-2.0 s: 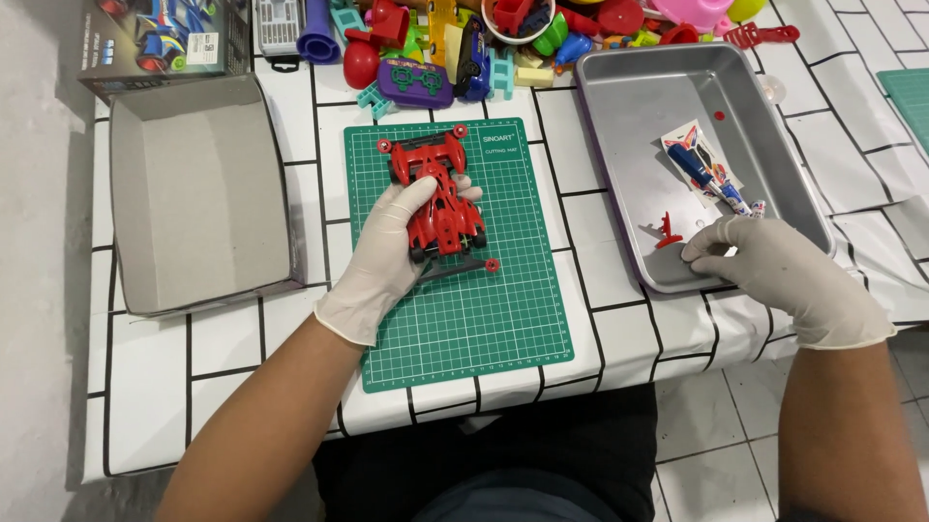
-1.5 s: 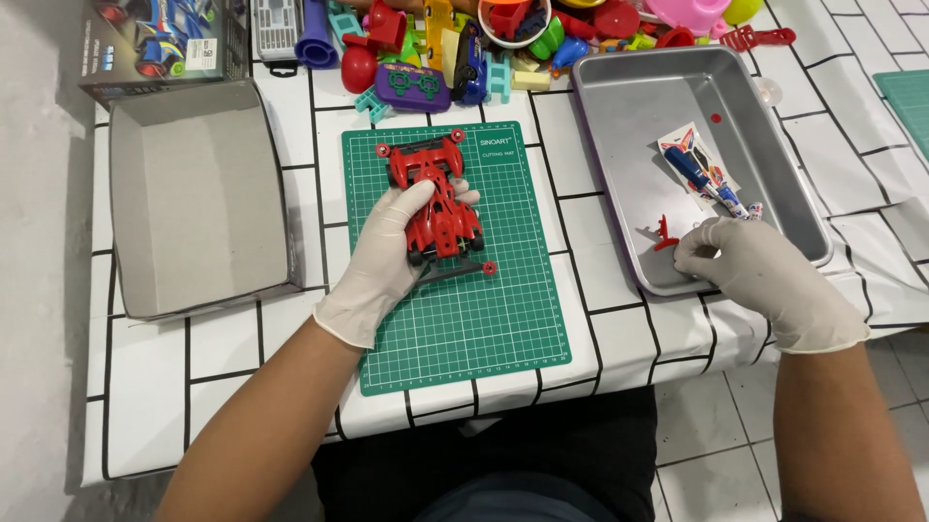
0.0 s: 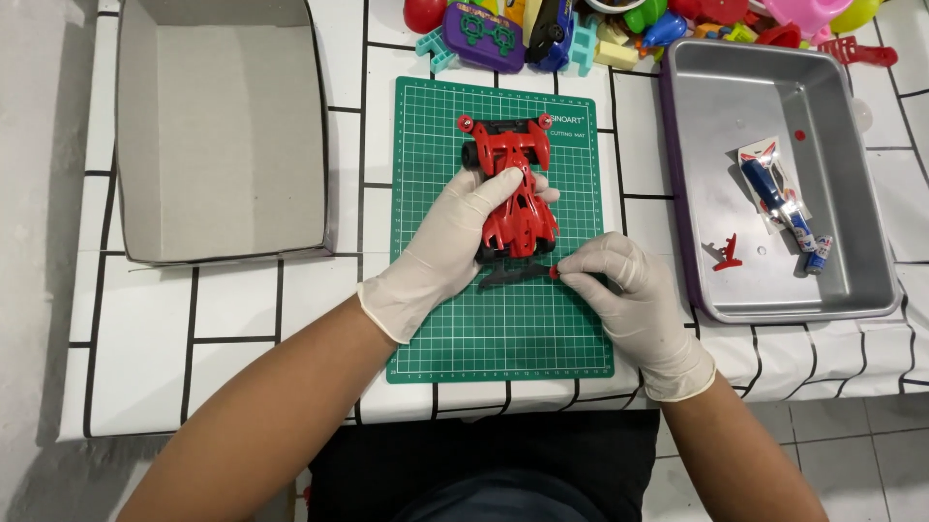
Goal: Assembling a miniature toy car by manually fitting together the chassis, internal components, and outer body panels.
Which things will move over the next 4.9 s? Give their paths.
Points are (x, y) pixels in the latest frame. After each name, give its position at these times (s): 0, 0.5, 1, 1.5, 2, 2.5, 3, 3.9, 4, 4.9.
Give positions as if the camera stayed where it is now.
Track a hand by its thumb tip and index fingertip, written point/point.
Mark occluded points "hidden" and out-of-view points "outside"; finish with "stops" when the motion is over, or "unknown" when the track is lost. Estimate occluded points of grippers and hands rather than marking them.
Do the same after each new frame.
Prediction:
red toy race car: (512, 197) (515, 197) (516, 196) (516, 197) (510, 191) (515, 195) (511, 191) (514, 167) (515, 167) (501, 146)
small red roller wheel: (800, 135) (800, 135) (800, 135) (800, 135) (800, 135) (800, 135) (800, 135) hidden hidden (597, 208)
left hand: (522, 168)/(536, 163) (524, 170)/(533, 161) (529, 175)/(532, 154) (528, 176)/(532, 155) (521, 169)/(529, 154) (527, 174)/(534, 156) (523, 167)/(528, 153) (504, 148)/(521, 149) (505, 151)/(522, 154) (502, 139)/(493, 120)
right hand: (559, 276)/(562, 269) (555, 274)/(557, 268) (553, 270)/(557, 268) (552, 268)/(559, 268) (567, 270)/(567, 257) (558, 267)/(560, 269) (556, 264)/(562, 269) (806, 138)/(792, 142) (793, 134)/(792, 143) (598, 218)/(597, 190)

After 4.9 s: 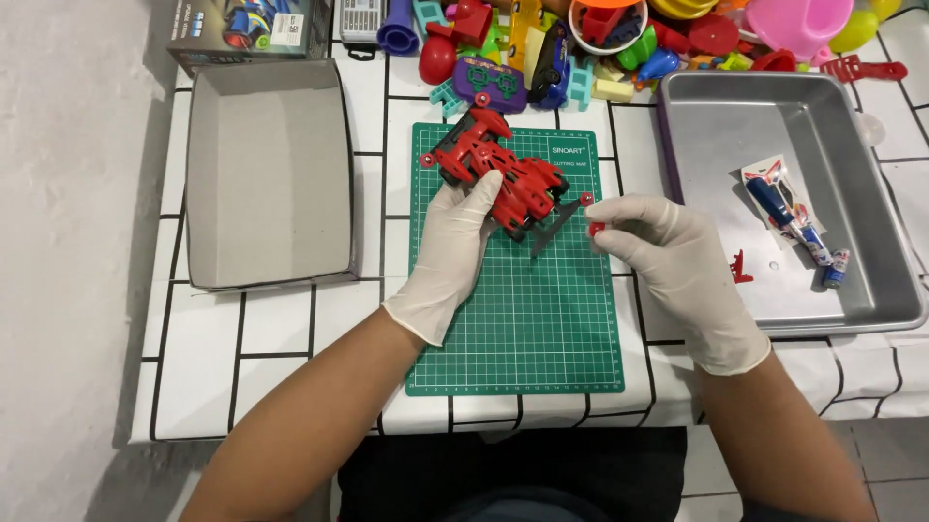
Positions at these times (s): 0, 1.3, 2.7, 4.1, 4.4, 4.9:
red toy race car: (504, 177) (505, 173) (506, 173) (488, 173) (499, 177) (565, 234)
small red roller wheel: (597, 229) (559, 252) (542, 260) (537, 246) (533, 261) (543, 321)
left hand: (503, 171)/(497, 155) (510, 176)/(500, 162) (509, 177)/(498, 162) (492, 173)/(475, 156) (501, 178)/(489, 162) (568, 224)/(572, 223)
right hand: (596, 237)/(594, 212) (554, 261)/(557, 237) (542, 263)/(536, 244) (534, 265)/(548, 238) (578, 263)/(615, 264) (830, 232)/(812, 225)

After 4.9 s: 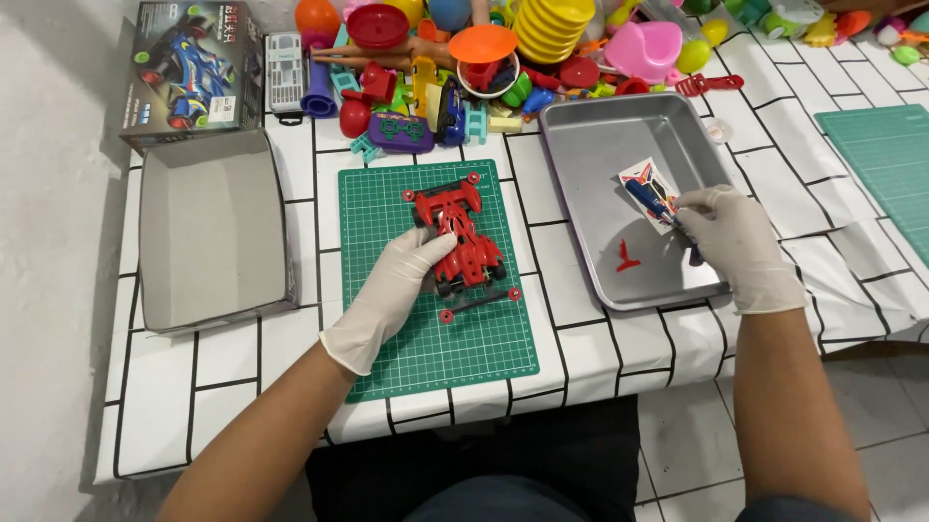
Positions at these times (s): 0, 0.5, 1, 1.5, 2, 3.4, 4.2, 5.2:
red toy race car: (457, 244) (448, 243) (448, 246) (450, 246) (452, 246) (454, 246) (449, 232) (417, 225)
small red roller wheel: (446, 316) (433, 312) (433, 315) (434, 315) (437, 316) (436, 315) (476, 313) (474, 307)
blue-handled screwdriver: (652, 202) (675, 182) (674, 190) stops
left hand: (455, 234)/(464, 234) (449, 238)/(449, 226) (449, 242)/(450, 230) (451, 243)/(451, 231) (455, 245)/(453, 229) (450, 244)/(454, 243) (464, 245)/(452, 215) (467, 269)/(401, 215)
right hand: (682, 215)/(671, 211) (683, 202)/(689, 195) (677, 224)/(663, 212) (650, 245)/(636, 235) (623, 247)/(621, 243) (641, 268)/(634, 271) (517, 315)/(513, 308) (475, 307)/(475, 304)

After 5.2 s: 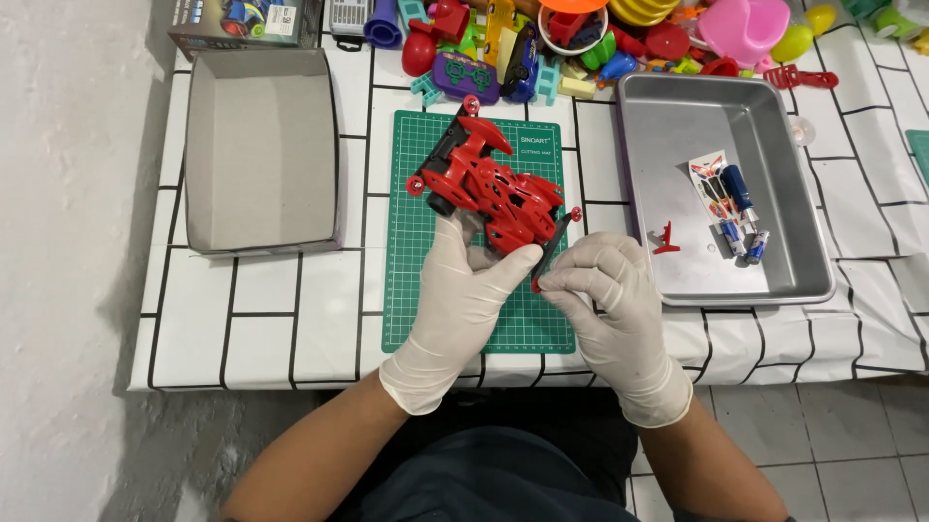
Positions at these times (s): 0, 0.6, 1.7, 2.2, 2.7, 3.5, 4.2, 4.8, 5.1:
red toy race car: (491, 190) (489, 189) (488, 193) (478, 191) (480, 189) (466, 132) (448, 132) stops
small red roller wheel: (537, 286) (531, 282) hidden hidden hidden hidden (489, 195) stops
left hand: (540, 246)/(472, 175) (537, 251)/(468, 180) (540, 257)/(470, 190) (527, 252)/(461, 190) (528, 251)/(461, 192) (501, 174)/(439, 123) (481, 158)/(421, 126) stops
right hand: (539, 286)/(540, 283) (533, 279)/(539, 278) (533, 274)/(540, 277) (524, 271)/(535, 279) (528, 270)/(538, 273) (502, 200)/(516, 217) (502, 244)/(493, 242) (481, 261)/(482, 255) (471, 261)/(480, 257)

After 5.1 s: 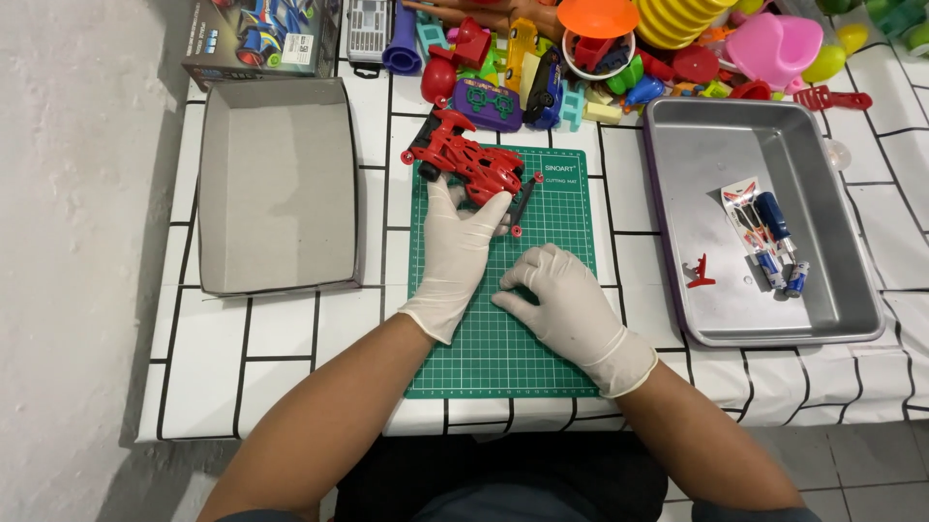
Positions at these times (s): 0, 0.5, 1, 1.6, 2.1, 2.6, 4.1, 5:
left hand: (507, 193)/(446, 157) (508, 195)/(448, 157) (508, 195)/(449, 157) (507, 196)/(448, 158) (509, 197)/(449, 157) (526, 210)/(458, 162) stops
right hand: (495, 295)/(505, 291) (509, 292)/(505, 289) (524, 304)/(517, 301) (515, 298)/(516, 299) (521, 284)/(520, 285) (535, 233)/(531, 235) stops

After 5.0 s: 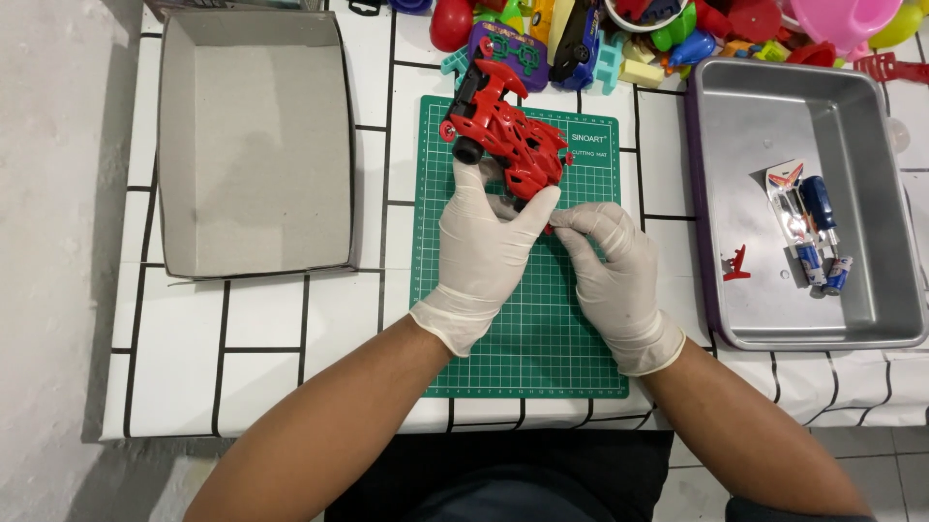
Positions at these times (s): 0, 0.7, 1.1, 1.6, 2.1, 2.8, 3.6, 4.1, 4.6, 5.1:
red toy race car: (509, 135) (515, 137) (517, 140) (515, 137) (506, 134) (512, 138) (532, 168) (533, 196) (534, 200) (546, 189)
small red roller wheel: (549, 229) hidden hidden hidden (547, 227) (550, 232) (529, 257) hidden hidden hidden
left hand: (549, 193)/(479, 133) (556, 197)/(488, 140) (559, 199)/(493, 144) (552, 195)/(487, 142) (548, 190)/(476, 129) (554, 195)/(479, 130) (553, 213)/(516, 159) (527, 218)/(513, 195) (519, 224)/(506, 197) (662, 292)/(642, 272)
right hand: (559, 223)/(556, 224) (555, 225)/(555, 227) (558, 222)/(560, 229) (556, 226)/(557, 224) (562, 230)/(559, 227) (558, 226)/(562, 235) (620, 195)/(624, 211) (656, 185)/(606, 164) (562, 236)/(629, 142) (564, 240)/(601, 158)

